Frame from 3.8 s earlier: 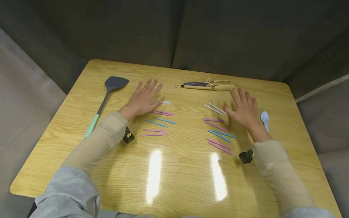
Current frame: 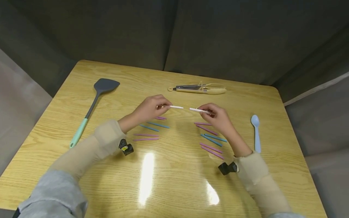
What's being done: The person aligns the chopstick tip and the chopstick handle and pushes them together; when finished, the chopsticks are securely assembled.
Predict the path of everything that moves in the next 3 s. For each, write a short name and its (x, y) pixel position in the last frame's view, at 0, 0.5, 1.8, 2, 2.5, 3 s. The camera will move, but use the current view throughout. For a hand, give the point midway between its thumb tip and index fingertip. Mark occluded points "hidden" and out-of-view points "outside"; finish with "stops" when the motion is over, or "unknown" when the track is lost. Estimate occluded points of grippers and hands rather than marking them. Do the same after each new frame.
white chopstick tip: (172, 107) (175, 108) (176, 112) stops
left hand: (176, 107) (178, 109) (180, 113) stops

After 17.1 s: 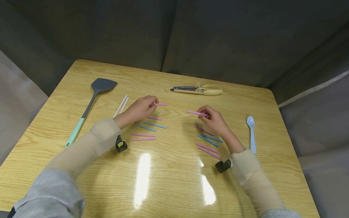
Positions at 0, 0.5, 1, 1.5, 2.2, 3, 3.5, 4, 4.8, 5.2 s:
pink chopstick tip: (158, 104) (166, 108) (170, 109) (171, 110) (172, 113) (172, 114) (170, 115) (163, 109) (125, 111) (124, 113)
pink chopstick handle: (198, 114) (196, 113) (192, 113) (191, 113) (191, 115) (191, 117) (190, 117) (184, 104) (133, 97) (131, 101)
left hand: (163, 105) (171, 108) (173, 110) (176, 111) (177, 114) (177, 115) (175, 116) (164, 112) (131, 113) (129, 116)
right hand: (203, 114) (199, 114) (196, 114) (197, 115) (198, 116) (198, 118) (196, 117) (203, 115) (208, 130) (208, 132)

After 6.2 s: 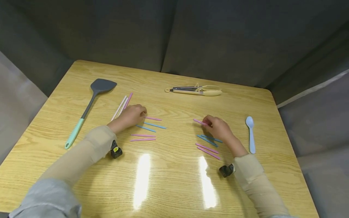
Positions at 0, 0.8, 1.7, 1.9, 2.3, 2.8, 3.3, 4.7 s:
pink chopstick tip: (152, 119) (155, 121) (157, 108) (159, 107) (166, 109) (170, 110) stops
pink chopstick handle: (203, 124) (202, 121) (203, 116) (202, 115) (197, 114) (193, 115) stops
left hand: (152, 115) (160, 119) (162, 108) (165, 107) (171, 109) (174, 111) (176, 112) (177, 113)
right hand: (207, 124) (207, 122) (206, 117) (204, 116) (200, 115) (196, 115) stops

